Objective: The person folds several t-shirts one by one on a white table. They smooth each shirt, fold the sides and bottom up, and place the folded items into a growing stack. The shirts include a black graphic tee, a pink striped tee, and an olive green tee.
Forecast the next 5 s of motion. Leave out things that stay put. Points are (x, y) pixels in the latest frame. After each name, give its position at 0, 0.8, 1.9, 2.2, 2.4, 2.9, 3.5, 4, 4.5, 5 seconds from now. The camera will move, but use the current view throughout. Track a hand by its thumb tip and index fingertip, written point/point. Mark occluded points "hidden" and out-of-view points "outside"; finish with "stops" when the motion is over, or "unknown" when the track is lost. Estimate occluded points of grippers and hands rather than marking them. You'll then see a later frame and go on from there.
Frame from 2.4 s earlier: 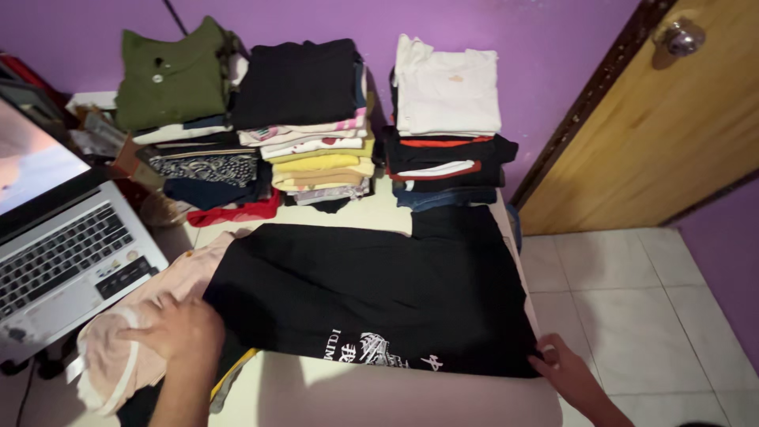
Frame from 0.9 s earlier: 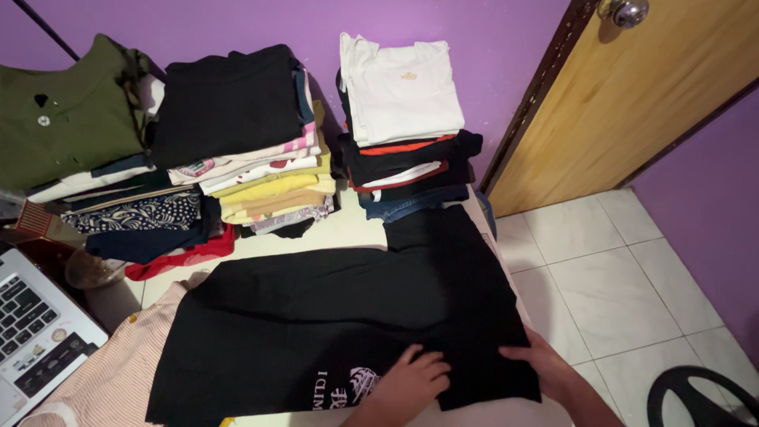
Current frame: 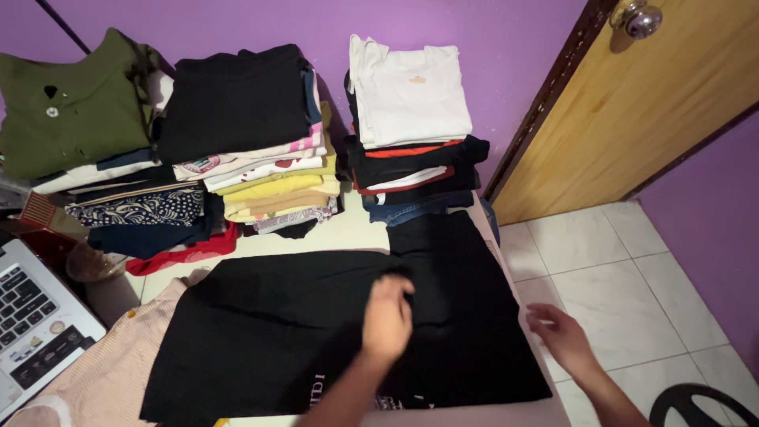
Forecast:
black t-shirt with white graphic: (350, 332) (378, 316) (370, 337) (362, 345) (360, 341) (362, 335) (351, 336) (372, 319) stops
left hand: (400, 304)/(406, 292) (418, 236)/(408, 237) (351, 328)/(362, 318) (358, 337)/(360, 312) (345, 336)/(336, 314) (192, 280)/(204, 265) (166, 314)/(153, 305) (207, 297)/(175, 303) (228, 316)/(159, 308) (229, 336)/(172, 330)
right hand: (529, 319)/(527, 309) (512, 297)/(502, 298) (469, 289)/(475, 274) (395, 353)/(388, 314) (414, 354)/(387, 318) (427, 364)/(376, 329) (456, 282)/(461, 263) (514, 259)/(524, 252) (495, 402)/(467, 388) (485, 291)/(485, 290)

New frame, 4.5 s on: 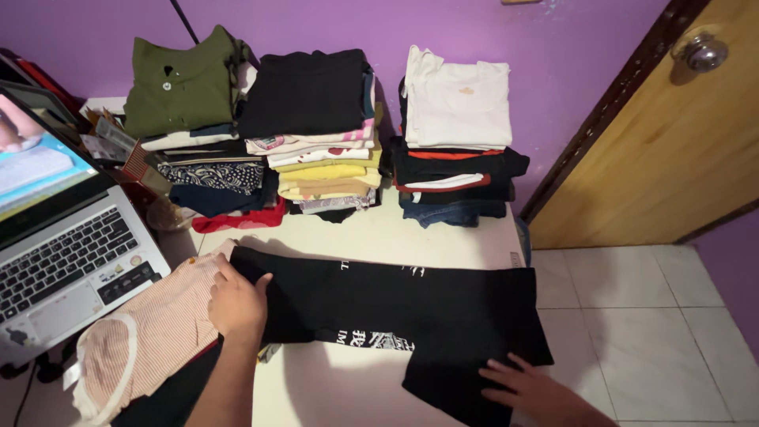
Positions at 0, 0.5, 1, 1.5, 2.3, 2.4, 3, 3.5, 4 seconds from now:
black t-shirt with white graphic: (397, 308) (394, 310) (396, 310) (388, 308) (385, 308) (380, 307) (384, 301) (424, 302) (443, 306)
left hand: (270, 276)/(217, 256) (268, 295)/(223, 279) (265, 297)/(227, 282) (454, 294)/(428, 265) (436, 306)/(425, 294) (423, 302)/(412, 287) (254, 297)/(229, 296) (330, 280)/(309, 241) (393, 306)/(399, 280)
right hand: (505, 409)/(479, 390) (511, 300)/(512, 301) (531, 341)/(514, 308) (520, 343)/(513, 282) (542, 339)/(524, 281) (541, 332)/(526, 283) (415, 330)/(396, 300) (423, 284)/(417, 277) (429, 303)/(436, 292)

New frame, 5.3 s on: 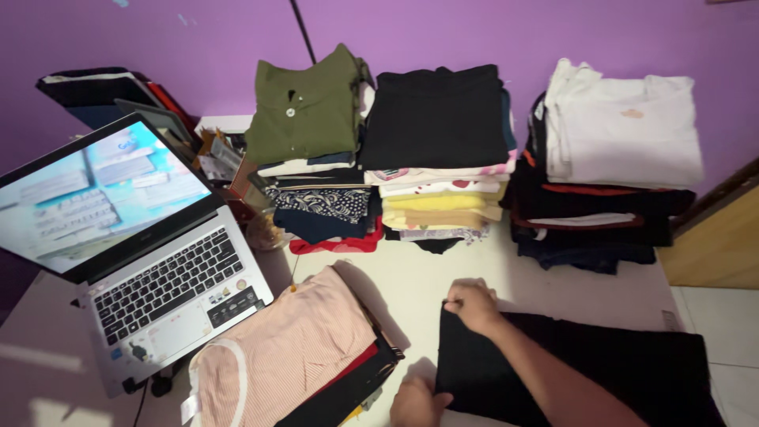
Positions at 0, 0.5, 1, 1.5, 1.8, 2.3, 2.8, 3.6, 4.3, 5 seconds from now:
black t-shirt with white graphic: (569, 377) (568, 365) (569, 359) (569, 359) (569, 359) (582, 385) (576, 391) (664, 388) (679, 402) (664, 402)
left hand: (448, 399)/(429, 392) (454, 402)/(433, 384) (489, 353)/(480, 317) (483, 353)/(476, 318) (484, 354)/(458, 316) (477, 365)/(440, 323) (467, 381)/(457, 362) outside/(676, 343) (685, 410)/(663, 356) (653, 403)/(619, 376)
right hand: (447, 306)/(452, 303) (458, 307)/(462, 293) (491, 359)/(497, 318) (476, 363)/(473, 325) (487, 357)/(499, 317) (490, 407)/(498, 350) outside/(547, 383) outside/(697, 383) (715, 402)/(725, 366) (697, 418)/(675, 408)

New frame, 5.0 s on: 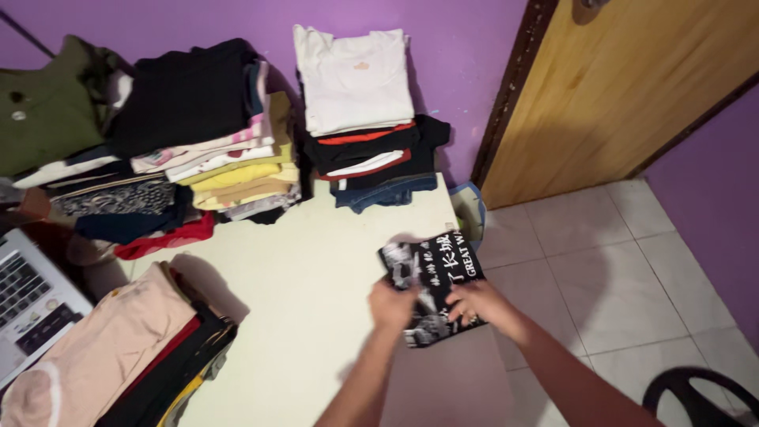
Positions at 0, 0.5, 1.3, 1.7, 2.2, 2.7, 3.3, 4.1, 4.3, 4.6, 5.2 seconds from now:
black t-shirt with white graphic: (435, 285) (419, 283) (278, 203) (224, 123) (223, 87) (203, 79) (174, 72) stops
pink striped t-shirt: (101, 342) (101, 342) (101, 342) (101, 342) (101, 342) (101, 342) (112, 347) (109, 353) (181, 298) (287, 265) (363, 291)
left hand: (420, 286)/(402, 275) (387, 295)/(377, 269) (207, 217)/(234, 209) (140, 124)/(150, 91) (171, 73)/(142, 51) (95, 43)/(48, 5) (123, 279)/(120, 270) (115, 296)/(131, 289) (172, 272)/(186, 250) (191, 250)/(203, 241) (327, 290)/(349, 297)
right hand: (450, 288)/(444, 287) (421, 259)/(388, 266) (300, 168)/(297, 171) (244, 107)/(246, 88) (213, 65)/(230, 41) (219, 64)/(225, 32) (168, 283)/(170, 271) (163, 303)/(158, 302) (283, 272)/(266, 279) (345, 260)/(340, 253) (320, 309)/(318, 306)

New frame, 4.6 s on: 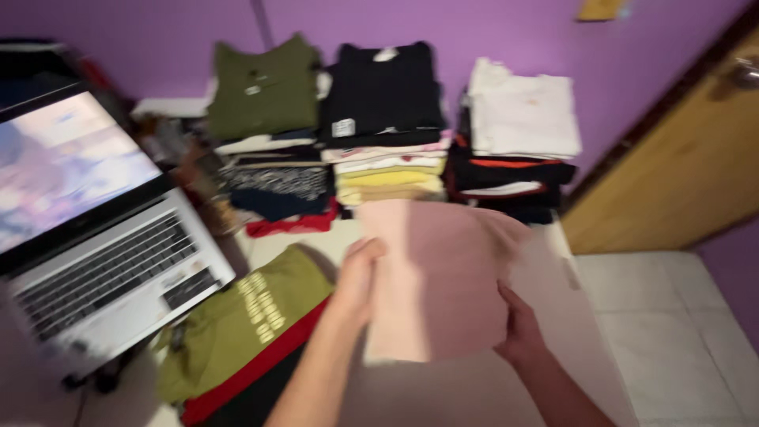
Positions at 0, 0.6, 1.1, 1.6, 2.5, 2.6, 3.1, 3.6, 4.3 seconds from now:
pink striped t-shirt: (436, 279) (486, 317) (440, 336) (460, 327) (458, 230) (466, 218) (506, 287) (496, 355) (466, 362)
left hand: (383, 250)/(393, 243) (468, 309)/(480, 319) (447, 333)/(442, 340) (479, 325)/(471, 273) (318, 178)/(324, 167) (314, 181)/(323, 164) outside (569, 251)/(577, 231) (335, 411)/(319, 409)
right hand: (501, 283)/(482, 275) (473, 326)/(465, 323) (486, 308)/(493, 267) (476, 298)/(468, 285) (630, 198)/(618, 182) (673, 167)/(661, 157) (737, 302)/(712, 262) outside/(643, 424) (579, 291)/(577, 280)

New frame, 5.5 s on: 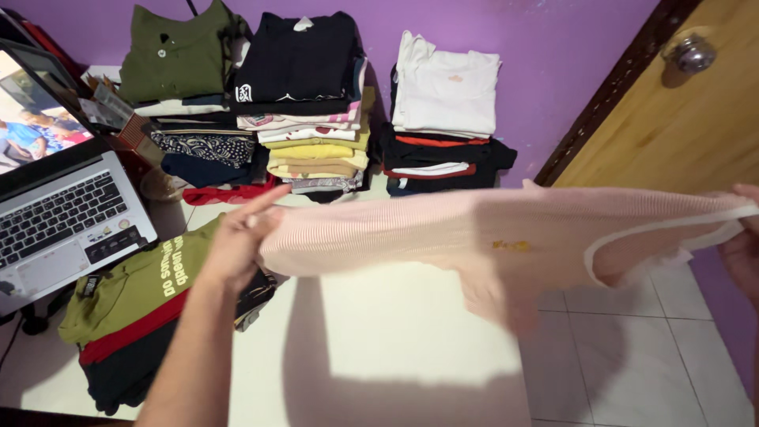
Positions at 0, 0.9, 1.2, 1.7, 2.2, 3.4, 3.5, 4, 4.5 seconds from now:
pink striped t-shirt: (486, 237) (398, 130) (398, 201) (382, 294) (385, 310) (377, 308) (374, 310) (384, 319) (377, 319)
left hand: (275, 211)/(280, 188) (90, 96)/(99, 87) (184, 236)/(200, 230) (227, 318)/(226, 316) (231, 341)/(238, 334) (268, 277)/(261, 261) (271, 279)/(268, 261) (469, 301)/(449, 296) (477, 316)/(488, 300)
right hand: (747, 216)/(739, 203) (739, 87)/(734, 74) (627, 243)/(621, 232) (576, 381)/(573, 374) (563, 398)/(562, 390) (458, 300)/(458, 291) (458, 302)/(460, 286) (565, 358)/(546, 361) (552, 387)/(554, 381)

